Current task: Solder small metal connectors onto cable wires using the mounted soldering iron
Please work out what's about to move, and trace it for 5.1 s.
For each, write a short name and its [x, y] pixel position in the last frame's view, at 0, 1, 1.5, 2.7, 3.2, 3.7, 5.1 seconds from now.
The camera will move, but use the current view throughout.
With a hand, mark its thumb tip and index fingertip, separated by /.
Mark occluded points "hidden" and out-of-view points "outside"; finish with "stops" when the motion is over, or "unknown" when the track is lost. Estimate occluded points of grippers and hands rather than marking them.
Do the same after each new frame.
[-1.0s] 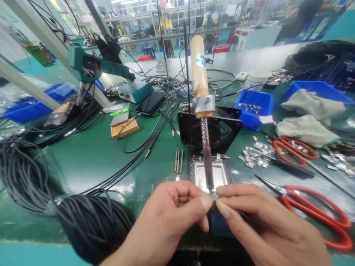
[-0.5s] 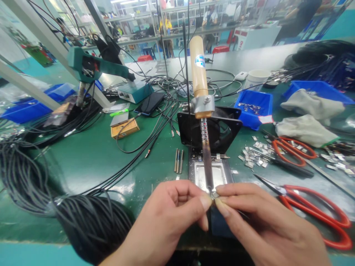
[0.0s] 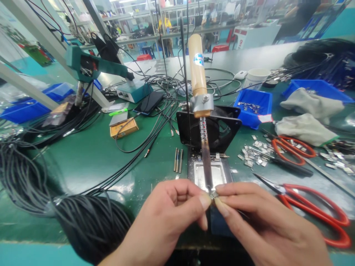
black cable with metal connector: [212, 195] [212, 194] [212, 195] [215, 206] [218, 256] outside outside
left hand: [212, 193]/[211, 215] [212, 195]/[211, 215] [212, 194]/[211, 212] [218, 208]/[216, 229] outside outside outside
right hand: [223, 206]/[219, 208] [223, 208]/[218, 207] [223, 209]/[219, 210] [227, 218]/[224, 219] [224, 247]/[225, 256] [215, 260]/[216, 263] [217, 261]/outside

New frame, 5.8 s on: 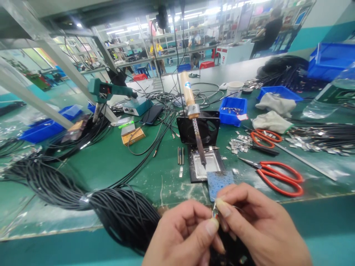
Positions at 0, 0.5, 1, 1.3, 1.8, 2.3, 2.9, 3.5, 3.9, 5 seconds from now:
black cable with metal connector: [215, 211] [229, 227] hidden hidden hidden hidden hidden hidden hidden hidden
black cable with metal connector: hidden hidden hidden [143, 158] [166, 185] [228, 258] [233, 262] [235, 256] [234, 259] [235, 260]
thin solder wire: hidden hidden hidden hidden hidden hidden hidden [254, 240] [250, 251] [254, 247]
left hand: [225, 219]/[217, 232] [226, 243]/[220, 245] [216, 240]/[204, 259] [149, 159]/[147, 151] unknown
right hand: [218, 207]/[220, 215] [240, 222]/[243, 230] [251, 184]/[252, 179] [249, 181]/[248, 179] [256, 178]/[253, 179] [270, 207]/[272, 203] [234, 250]/[234, 256] [243, 245]/[242, 252] [245, 253]/[236, 258] [240, 248]/[241, 260]

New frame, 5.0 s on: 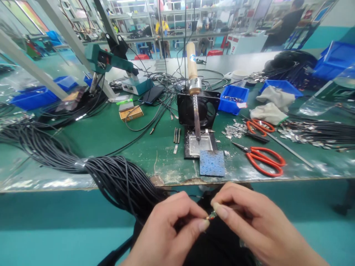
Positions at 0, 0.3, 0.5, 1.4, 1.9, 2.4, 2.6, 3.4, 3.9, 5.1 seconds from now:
black cable with metal connector: [211, 216] [209, 213] [209, 212] [211, 209] [210, 208] [209, 209] [207, 210] [208, 216] [213, 221] [211, 208]
left hand: [207, 220]/[209, 230] [207, 216]/[213, 218] [210, 213]/[214, 215] [210, 215]/[213, 213] [205, 213]/[215, 210] [206, 214]/[211, 217] [205, 212]/[210, 213] [202, 214]/[211, 218] [199, 218]/[212, 224] [213, 206]/[205, 218]
right hand: [217, 207]/[216, 216] [216, 204]/[217, 219] [214, 203]/[215, 217] [209, 198]/[214, 214] [210, 195]/[217, 211] [224, 206]/[213, 208] [222, 206]/[209, 210] [228, 213]/[209, 218] [237, 213]/[215, 213] [216, 204]/[218, 222]

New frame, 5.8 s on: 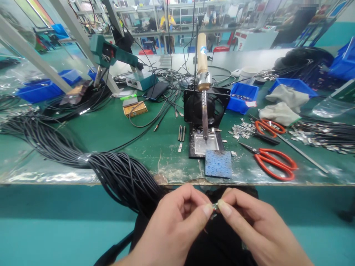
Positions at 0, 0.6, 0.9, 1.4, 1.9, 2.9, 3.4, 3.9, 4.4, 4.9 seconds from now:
black cable with metal connector: [215, 207] [214, 199] [212, 183] [207, 154] [205, 151] [205, 151] [205, 150] [205, 149] stops
thin solder wire: hidden [228, 202] [223, 183] [212, 154] [209, 154] [208, 154] [208, 153] stops
left hand: [215, 204]/[210, 216] [213, 196]/[207, 208] [209, 180]/[204, 191] [207, 151]/[201, 160] [204, 147]/[200, 157] [202, 148]/[199, 157] [203, 147]/[199, 156] [203, 146]/[200, 156] stops
right hand: [219, 205]/[222, 223] [222, 201]/[222, 201] [231, 186]/[233, 195] [218, 160]/[217, 160] [214, 162]/[212, 158] [214, 161]/[213, 159] [213, 160]/[211, 157] stops

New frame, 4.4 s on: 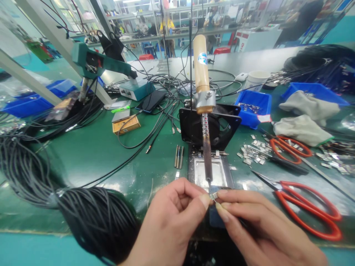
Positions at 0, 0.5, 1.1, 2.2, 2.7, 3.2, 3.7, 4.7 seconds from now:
black cable with metal connector: [214, 196] [213, 192] [212, 189] [213, 188] [211, 189] [219, 203] [226, 239] outside
thin solder wire: [217, 202] [216, 198] [215, 194] [216, 193] [214, 194] [223, 193] [238, 227] hidden
left hand: [212, 192]/[206, 206] [210, 189]/[206, 204] [209, 185]/[205, 200] [206, 184]/[205, 198] [206, 185]/[202, 199] [216, 204]/[212, 217] [223, 255]/[221, 251] outside
right hand: [226, 213]/[224, 216] [225, 209]/[223, 210] [223, 204]/[222, 203] [223, 203]/[221, 204] [222, 204]/[219, 205] [232, 207]/[232, 208] [249, 233]/[250, 243] outside

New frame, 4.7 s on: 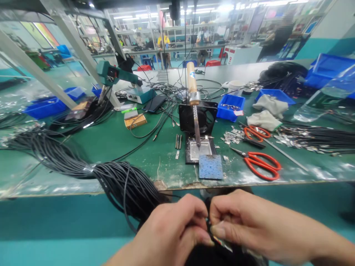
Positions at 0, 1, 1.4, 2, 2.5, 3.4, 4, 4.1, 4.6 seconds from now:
black cable with metal connector: [217, 239] [178, 201] [177, 208] [202, 232] [200, 201] [197, 203] [197, 194] [198, 194] [203, 198]
left hand: [208, 230]/[209, 230] [176, 198]/[179, 196] [174, 206]/[175, 202] [192, 234]/[198, 235] [187, 209]/[193, 205] [189, 210]/[197, 211] [190, 200]/[191, 195] [194, 200]/[194, 196] [204, 199]/[202, 207]
right hand: [215, 230]/[226, 244] [191, 209]/[182, 205] [183, 213]/[179, 219] [207, 232]/[214, 249] [211, 189]/[211, 201] [204, 200]/[200, 208] [207, 183]/[205, 188] [207, 184]/[204, 188] [202, 196]/[202, 198]

